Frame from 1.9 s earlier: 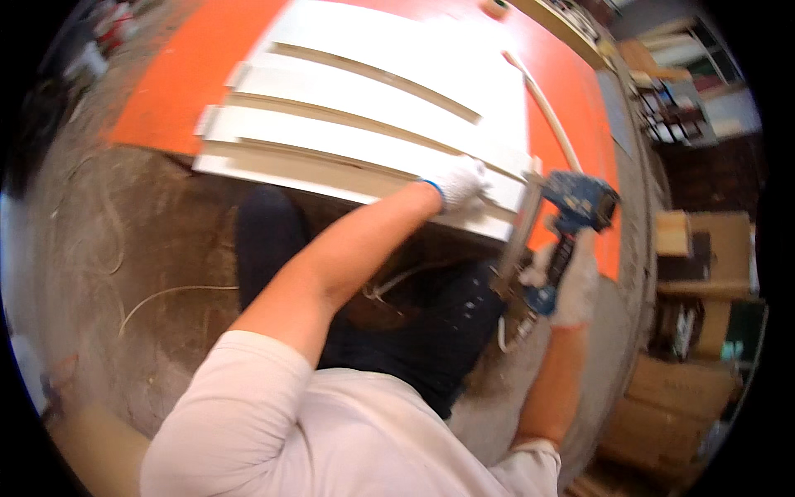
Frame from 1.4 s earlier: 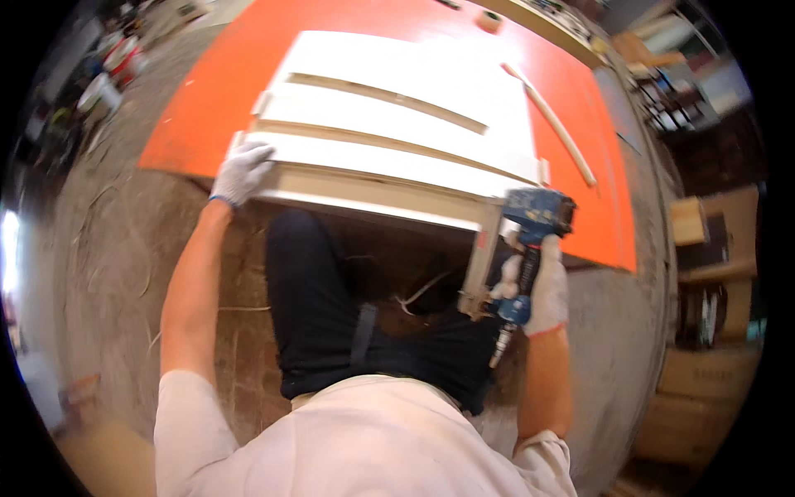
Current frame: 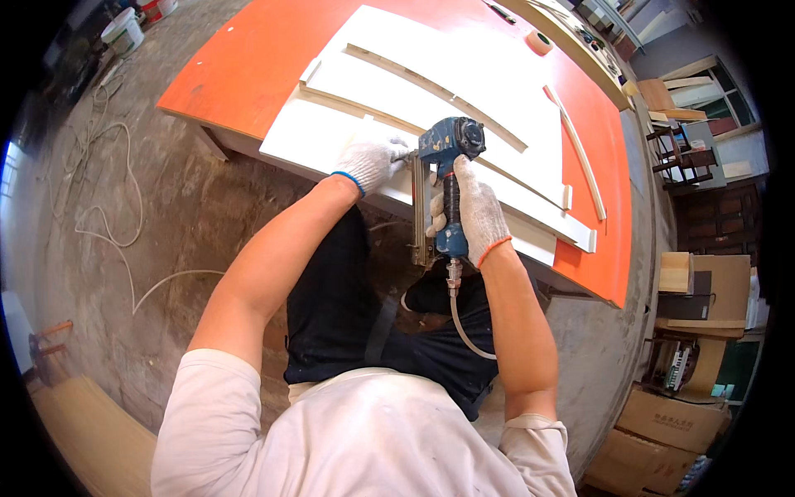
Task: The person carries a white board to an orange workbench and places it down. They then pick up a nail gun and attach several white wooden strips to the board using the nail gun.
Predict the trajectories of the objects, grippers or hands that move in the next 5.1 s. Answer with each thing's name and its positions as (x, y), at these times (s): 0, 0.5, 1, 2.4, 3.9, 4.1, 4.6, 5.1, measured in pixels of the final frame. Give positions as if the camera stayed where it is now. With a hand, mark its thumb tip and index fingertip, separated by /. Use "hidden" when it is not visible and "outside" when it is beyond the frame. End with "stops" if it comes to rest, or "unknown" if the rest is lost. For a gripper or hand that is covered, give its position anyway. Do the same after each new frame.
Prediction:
blue pneumatic nail gun: (445, 168) (437, 169) (616, 260) (597, 251) (570, 237) (564, 233) (547, 222) (530, 210)
white plank with end blocks: (503, 196) (501, 196) (489, 185) (512, 199) (494, 187) (491, 184) (487, 182) (477, 178)
thin white wooden strip: (501, 206) (500, 207) (484, 196) (509, 209) (486, 197) (482, 194) (478, 192) (471, 189)
left hand: (402, 163)/(405, 156) (402, 164)/(405, 156) (432, 177)/(438, 155) (500, 204)/(502, 198) (423, 170)/(422, 163) (409, 167)/(414, 157) stops
right hand: (462, 159)/(437, 187) (458, 158)/(433, 189) (624, 258)/(596, 258) (600, 243)/(578, 255) (569, 225)/(541, 240) (564, 221)/(536, 236) (549, 212)/(520, 229) (530, 199)/(500, 218)

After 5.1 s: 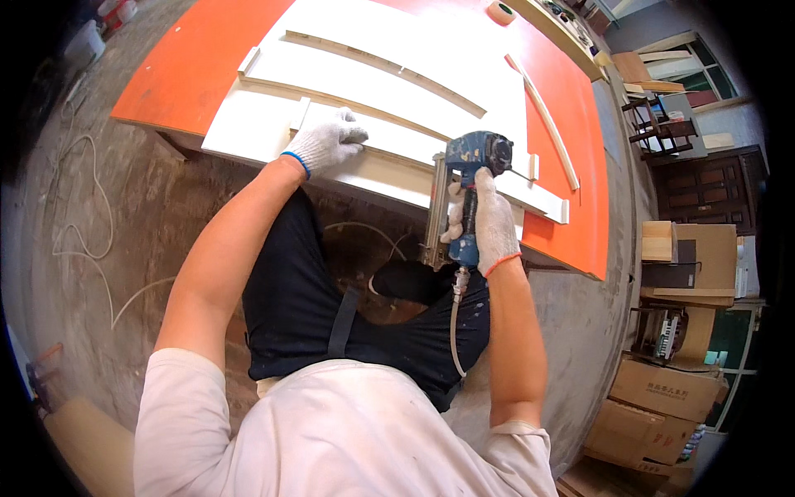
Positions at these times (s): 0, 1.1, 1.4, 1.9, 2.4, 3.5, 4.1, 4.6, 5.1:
blue pneumatic nail gun: (470, 180) (397, 156) (419, 158) (594, 222) (580, 223) stops
white plank with end blocks: (429, 152) (463, 166) (473, 172) (453, 166) (462, 170) (383, 156) stops
thin white wooden strip: (422, 164) (471, 182) (481, 189) (429, 177) (428, 182) (373, 185) (376, 178) stops
thin white wooden strip: (393, 65) (393, 65) (393, 65) (393, 65) (393, 65) (370, 58) (403, 112) stops
left hand: (357, 148)/(363, 137) (348, 146)/(365, 124) (353, 147)/(367, 128) (349, 147)/(344, 136) (431, 177)/(436, 164) (378, 147)/(369, 132) (356, 105)/(358, 87) (350, 101)/(350, 91) (358, 105)/(357, 86)
right hand: (484, 169)/(452, 192) (415, 144)/(393, 175) (442, 150)/(414, 179) (584, 225)/(583, 221) (566, 232)/(578, 225) (445, 89)/(444, 81) (459, 143)/(457, 136) (454, 143)/(454, 134) (538, 181)/(547, 174)

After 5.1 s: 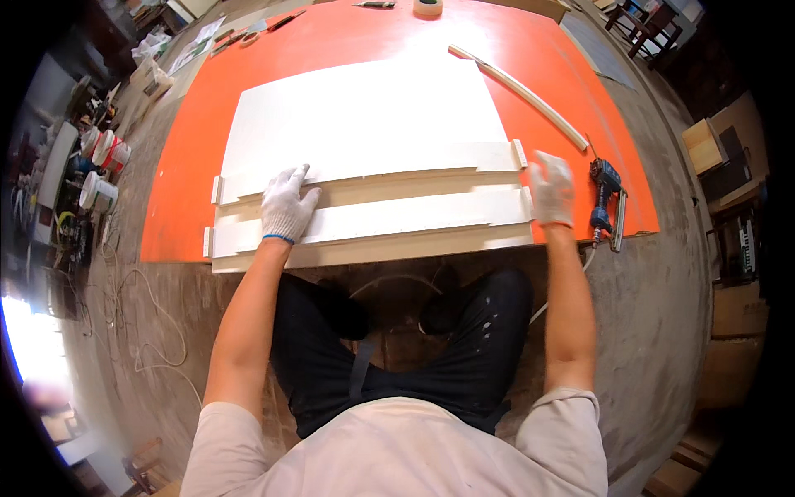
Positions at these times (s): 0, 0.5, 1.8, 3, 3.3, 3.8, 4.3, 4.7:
blue pneumatic nail gun: (605, 193) (605, 182) (506, 167) (498, 168) (494, 166) (523, 150) (239, 203) (227, 204)
white plank with end blocks: (370, 162) (370, 162) (370, 162) (370, 162) (355, 163) (375, 154) (412, 150) (417, 151)
thin white wooden strip: (356, 175) (366, 176) (366, 178) (373, 179) (353, 176) (366, 170) (301, 181) (399, 171)
left hand: (314, 186)/(307, 169) (463, 178)/(461, 165) (467, 171)/(467, 166) (364, 175)/(364, 157) (240, 204)/(241, 193) (266, 195)/(267, 187) (277, 191)/(278, 182) (280, 189)/(281, 180)
right hand: (530, 167)/(538, 153) (591, 196)/(605, 194) (527, 154)/(516, 194) (520, 146)/(509, 180) (513, 142)/(504, 178) (548, 125)/(532, 160) (282, 164)/(297, 200) (257, 169)/(282, 199)

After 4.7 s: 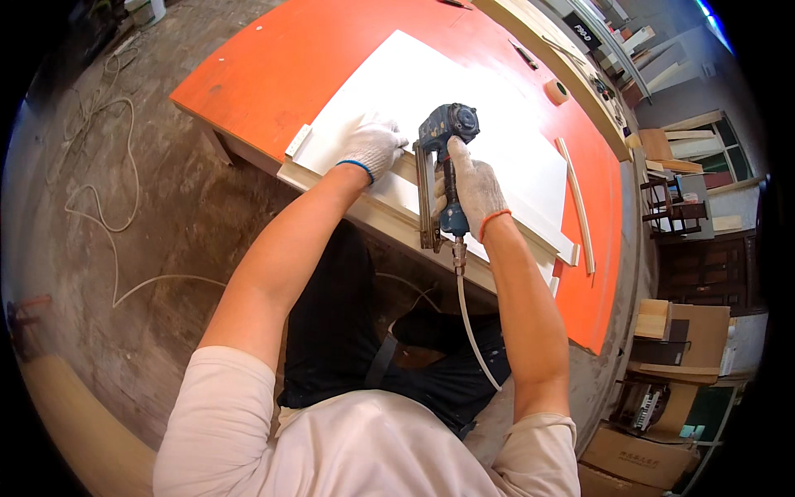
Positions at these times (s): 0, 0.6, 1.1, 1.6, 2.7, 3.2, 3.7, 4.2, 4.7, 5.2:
blue pneumatic nail gun: (443, 155) (441, 154) (438, 153) (576, 219) (581, 243) (581, 242) (585, 242) (589, 239) stops
white plank with end blocks: (509, 205) (512, 208) (510, 207) (469, 172) (493, 183) (497, 186) (508, 188) (516, 191) (525, 192) (517, 182)
thin white wooden strip: (514, 220) (516, 222) (512, 220) (466, 181) (494, 194) (499, 198) (510, 203) (519, 205) (532, 210) (520, 199)
left hand: (399, 150)/(404, 143) (400, 151)/(406, 146) (397, 150)/(403, 144) (377, 120)/(375, 113) (491, 192)/(492, 186) (496, 194)/(497, 188) (508, 200)/(509, 192) (519, 203)/(518, 196) (532, 208)/(530, 201) (488, 177)/(488, 168)
right hand: (453, 139)/(439, 176) (449, 137)/(439, 177) (445, 136)/(436, 181) (589, 208)/(568, 227) (596, 235)/(577, 250) (596, 232)/(577, 249) (600, 231)/(579, 249) (602, 228)/(581, 248) (605, 222)/(582, 246) (608, 220)/(582, 246)

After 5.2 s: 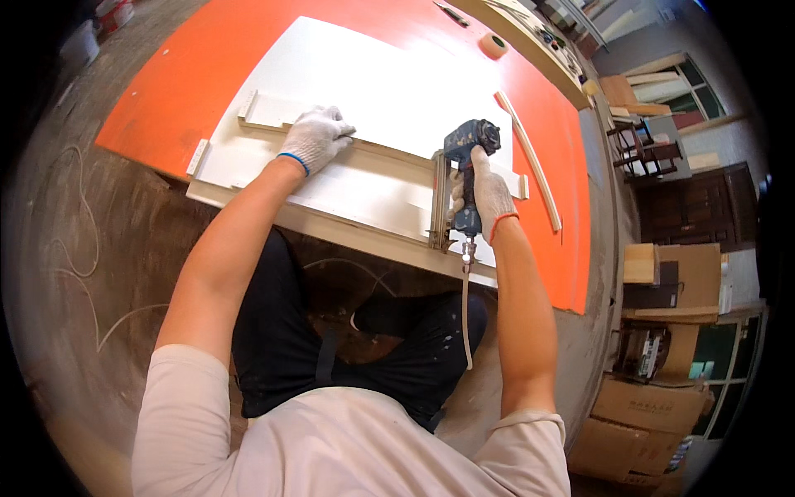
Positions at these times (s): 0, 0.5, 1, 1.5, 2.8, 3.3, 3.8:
blue pneumatic nail gun: (465, 165) (466, 162) (456, 157) (456, 151) (447, 138) (449, 136) (441, 132)
white plank with end blocks: (391, 137) (397, 135) (398, 134) (401, 128) (390, 119) (386, 112) (375, 111)
thin white wooden strip: (388, 150) (394, 151) (395, 147) (397, 144) (380, 132) (376, 131) (370, 130)
left hand: (348, 138)/(350, 130) (360, 142)/(362, 132) (372, 141)/(374, 132) (381, 143)/(384, 134) (327, 121)/(327, 108) (335, 124)/(335, 109) (330, 126)/(341, 111)
right hand: (479, 146)/(457, 180) (478, 141)/(456, 177) (472, 129)/(446, 173) (468, 123)/(443, 172) (460, 100)/(439, 165) (462, 91)/(439, 166) (451, 86)/(433, 163)

